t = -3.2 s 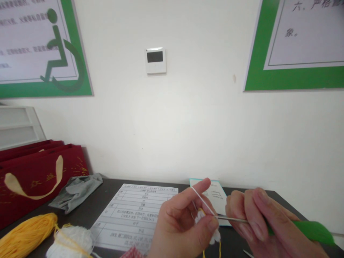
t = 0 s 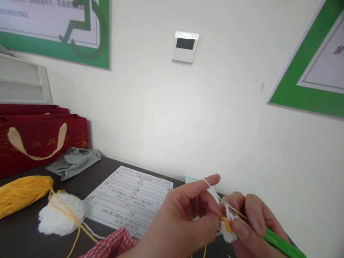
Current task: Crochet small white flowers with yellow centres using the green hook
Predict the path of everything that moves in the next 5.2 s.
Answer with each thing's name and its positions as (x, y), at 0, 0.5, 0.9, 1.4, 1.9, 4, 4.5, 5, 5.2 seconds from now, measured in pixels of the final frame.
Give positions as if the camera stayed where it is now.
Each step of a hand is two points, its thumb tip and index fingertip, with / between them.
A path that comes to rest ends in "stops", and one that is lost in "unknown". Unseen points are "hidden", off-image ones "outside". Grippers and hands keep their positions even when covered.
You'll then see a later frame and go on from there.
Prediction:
green-handled crochet hook: (269, 237) (272, 241) (276, 244) (279, 248) (264, 235) hidden hidden hidden (273, 240)
white crochet flower with yellow centre: (227, 226) (228, 227) (228, 229) (231, 228) (238, 245) (226, 223) (221, 229) (221, 253) outside
left hand: (236, 222)/(221, 179) (223, 215)/(220, 180) (231, 215)/(218, 175) (246, 231)/(210, 172) (242, 255)/(210, 179) (231, 231)/(204, 176) (229, 234)/(212, 186) outside/(221, 203) outside/(236, 231)

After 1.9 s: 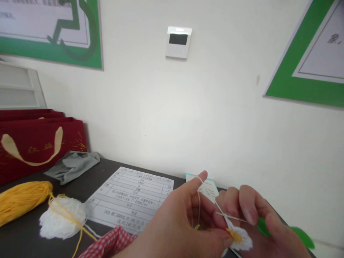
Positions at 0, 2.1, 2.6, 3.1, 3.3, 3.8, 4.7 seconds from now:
green-handled crochet hook: (262, 226) hidden hidden hidden (271, 231) (248, 211) outside
white crochet flower with yellow centre: (238, 238) (225, 217) (221, 223) (221, 246) (223, 257) (212, 209) (218, 243)
left hand: (241, 247)/(209, 175) (230, 225)/(202, 172) (228, 228)/(211, 182) (221, 254)/(220, 198) outside/(235, 224) (224, 212)/(206, 170) (228, 257)/(224, 204)

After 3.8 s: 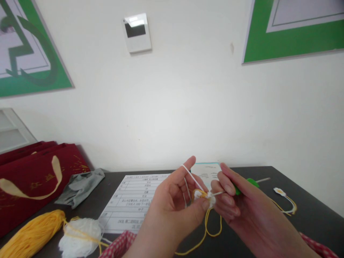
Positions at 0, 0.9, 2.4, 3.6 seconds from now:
green-handled crochet hook: (238, 190) (270, 235) hidden (276, 223)
white crochet flower with yellow centre: (205, 197) (214, 228) (217, 245) (217, 243)
left hand: (214, 197)/(196, 159) (222, 241)/(217, 187) outside/(237, 207) (224, 255)/(238, 201)
right hand: (219, 165)/(231, 193) (282, 225)/(246, 252) unknown

